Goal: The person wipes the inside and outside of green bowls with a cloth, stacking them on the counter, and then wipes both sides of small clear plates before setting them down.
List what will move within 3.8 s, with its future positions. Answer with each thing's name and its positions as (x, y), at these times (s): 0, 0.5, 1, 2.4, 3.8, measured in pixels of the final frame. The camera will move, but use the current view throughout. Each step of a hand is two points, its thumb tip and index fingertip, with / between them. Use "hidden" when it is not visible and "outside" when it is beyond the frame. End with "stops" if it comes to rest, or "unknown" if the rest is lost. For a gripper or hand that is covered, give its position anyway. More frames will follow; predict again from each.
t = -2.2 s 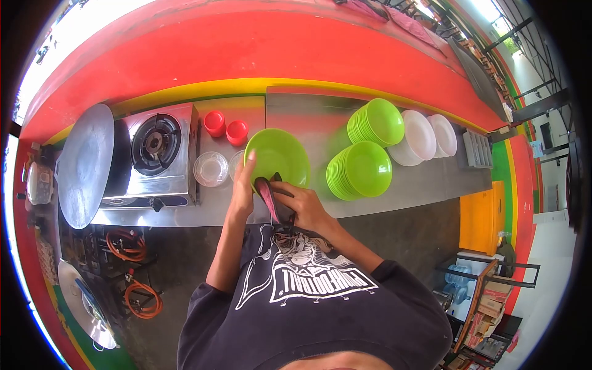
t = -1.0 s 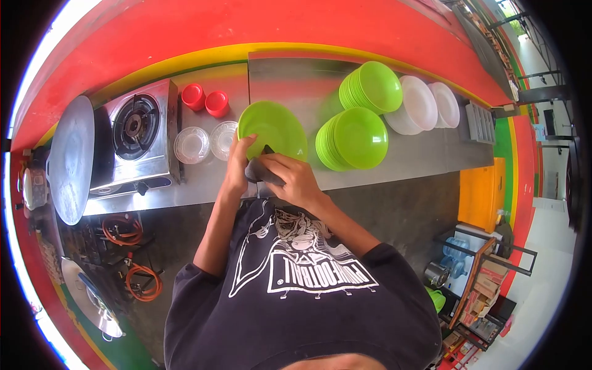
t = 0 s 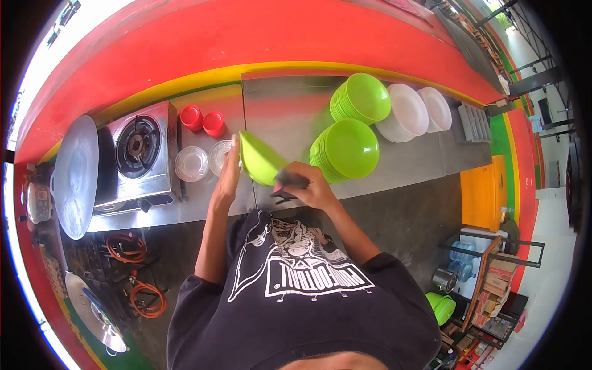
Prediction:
green bowl: (262, 160) (268, 173) (258, 173) (262, 146) (364, 149)
dark grey and pink cloth: (290, 182) (302, 156) (295, 151) (267, 154) (387, 151)
left hand: (231, 144)/(240, 140) (238, 148)/(258, 159) (220, 154)/(244, 170) (242, 154)/(259, 156) (335, 144)/(321, 126)
right hand: (283, 191)/(279, 176) (298, 154)/(299, 143) (292, 145)/(288, 145) (261, 173)/(257, 144) (385, 148)/(387, 143)

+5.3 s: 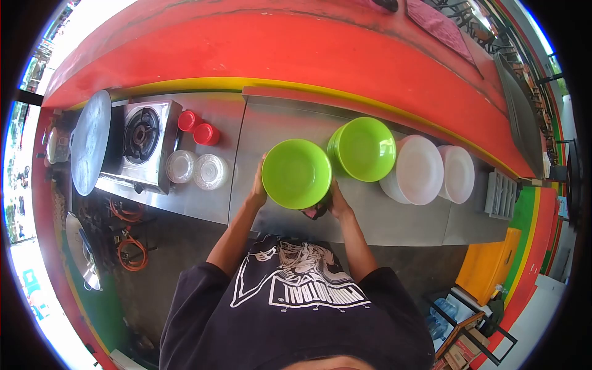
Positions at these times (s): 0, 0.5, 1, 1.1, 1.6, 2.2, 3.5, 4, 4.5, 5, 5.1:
green bowl: (296, 174) (288, 130) stops
dark grey and pink cloth: (317, 209) (296, 174) (294, 179) (292, 182) (282, 185) (283, 186) (284, 187) (229, 202) (237, 199) (247, 195) (247, 196)
stack of green bowls: (296, 176) (287, 132) stops
small clear plate: (211, 171) (211, 171) (211, 171) (211, 171) (211, 171) (211, 172) (205, 173) (223, 183) (244, 185) (238, 192) (232, 193)
left hand: (264, 158)/(277, 152) (261, 111)/(277, 110) (253, 135)/(261, 140) (253, 158)/(260, 164) (200, 175)/(200, 183) (200, 180)/(198, 179) (191, 185)/(195, 178) (208, 182)/(222, 175) (224, 185)/(240, 188) (218, 184)/(243, 179) (212, 183)/(244, 178)
right hand: (333, 173)/(316, 173) (325, 141)/(308, 139) (314, 154)/(313, 152) (301, 166)/(312, 163) (279, 181)/(288, 166) (281, 182)/(289, 169) (282, 183)/(290, 171) (231, 201)/(233, 181) (239, 205)/(235, 194) (252, 190)/(255, 177) (251, 192)/(255, 179)

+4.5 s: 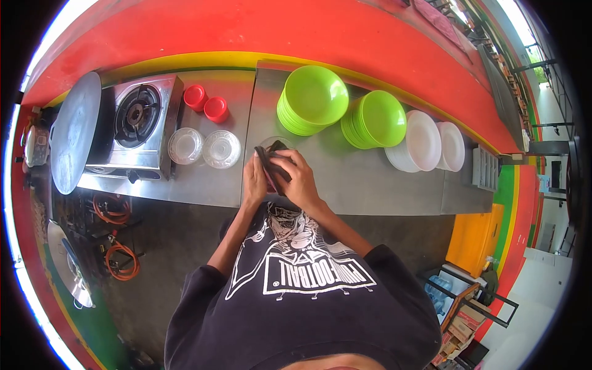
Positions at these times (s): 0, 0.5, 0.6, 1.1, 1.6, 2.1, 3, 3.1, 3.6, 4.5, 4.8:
dark grey and pink cloth: (274, 166) (282, 162) (283, 163) (260, 179) (262, 180) (261, 185) (266, 172) (260, 185) (252, 219) (251, 257) (233, 252)
small clear plate: (275, 154) (269, 161) (265, 161) (267, 162) (266, 164) (260, 157) (252, 167) (247, 165) (251, 191) (236, 257) (223, 253)
left hand: (255, 153)/(270, 157) (252, 150)/(275, 146) (245, 149)/(279, 144) (246, 148)/(278, 137) (250, 152)/(277, 138) (241, 146)/(266, 134) (235, 156)/(260, 141) (227, 156)/(252, 140) (231, 175)/(248, 170) (220, 241)/(230, 253) (212, 223)/(217, 240)
right hand: (275, 173)/(273, 160) (288, 157)/(293, 141) (287, 159)/(292, 144) (266, 181)/(260, 169) (263, 178)/(261, 166) (265, 187)/(259, 170) (267, 171)/(262, 161) (261, 187)/(254, 176) (250, 220)/(254, 200) (246, 252)/(250, 245) (223, 249)/(229, 238)

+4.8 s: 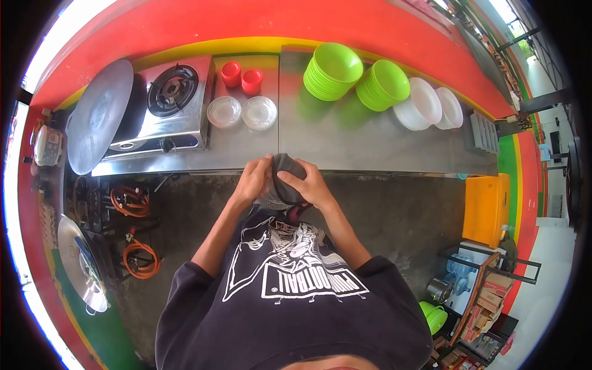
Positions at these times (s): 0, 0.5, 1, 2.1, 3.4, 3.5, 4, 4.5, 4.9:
dark grey and pink cloth: (289, 180) (277, 170) (285, 156) (330, 132) (324, 137) (323, 137) (330, 137) (330, 132) (328, 137)
small clear plate: (275, 189) (263, 176) (272, 159) (333, 130) (309, 120) (310, 120) (314, 118) stops
left hand: (267, 154)/(270, 173) (263, 145)/(267, 165) (269, 134)/(270, 153) (317, 115)/(316, 132) (293, 130)/(290, 132) (294, 130)/(290, 133) (272, 130)/(273, 140) (257, 114)/(241, 126) (247, 122)/(236, 129)
right hand: (280, 174)/(282, 170) (269, 162)/(269, 160) (277, 147)/(274, 145) (324, 124)/(324, 129) (314, 124)/(319, 122) (314, 123)/(320, 122) (322, 116)/(328, 122) (324, 117)/(324, 120) (323, 122)/(322, 128)

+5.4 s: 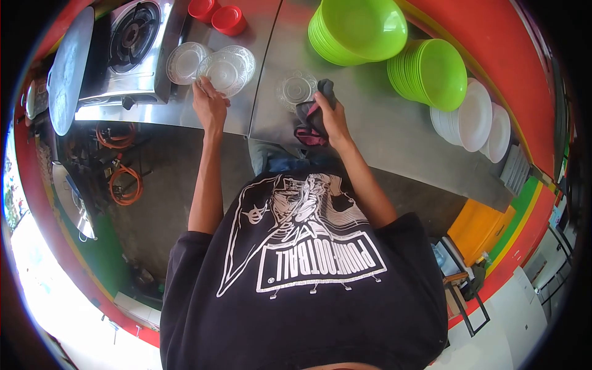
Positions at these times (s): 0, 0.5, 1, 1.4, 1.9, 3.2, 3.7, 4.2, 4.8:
dark grey and pink cloth: (314, 116) (311, 113) (325, 119) (308, 120) (312, 117) (294, 111) (308, 131) (321, 122) (306, 118)
small clear plate: (223, 73) (286, 123) (291, 128) (293, 128) (294, 133) (277, 120) (288, 112) (294, 133) (277, 133)
left hand: (205, 76)/(213, 79) (271, 111)/(278, 116) (262, 102)/(304, 91) (271, 103)/(307, 91) (277, 105)/(310, 96) (252, 99)/(292, 82) (255, 85)/(291, 89) (273, 97)/(280, 124) (245, 105)/(262, 133)
right hand: (318, 94)/(314, 95) (300, 116)/(304, 106) (316, 135)/(326, 112) (310, 138)/(310, 120) (311, 132)/(313, 115) (300, 129)/(296, 111) (296, 139)/(304, 113) (334, 121)/(327, 106) (306, 106)/(304, 104)

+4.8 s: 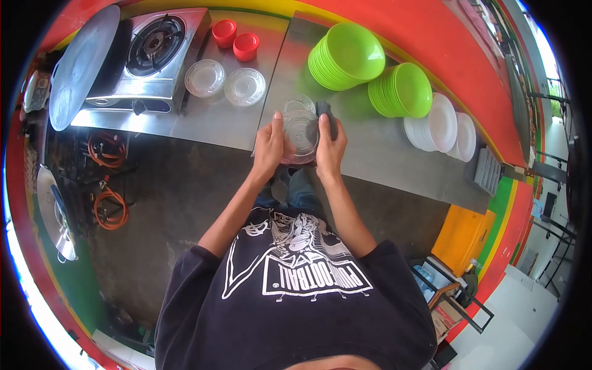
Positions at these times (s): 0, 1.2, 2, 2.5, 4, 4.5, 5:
dark grey and pink cloth: (323, 125) (295, 125) (301, 121) (277, 124) (311, 128) (316, 140) (313, 139)
small clear plate: (300, 136) (283, 145) (285, 135) (272, 144) (290, 134) (288, 141) (299, 128)
left hand: (276, 111)/(286, 137) (273, 110)/(274, 137) (265, 115)/(276, 133) (262, 108)/(266, 130) (268, 112)/(281, 126) (281, 122)/(299, 143) (288, 115)/(284, 121)
right hand: (325, 114)/(319, 115) (293, 114)/(299, 117) (300, 112)/(295, 114) (281, 130)/(279, 111) (308, 108)/(303, 118) (307, 135)/(311, 138) (313, 126)/(311, 129)

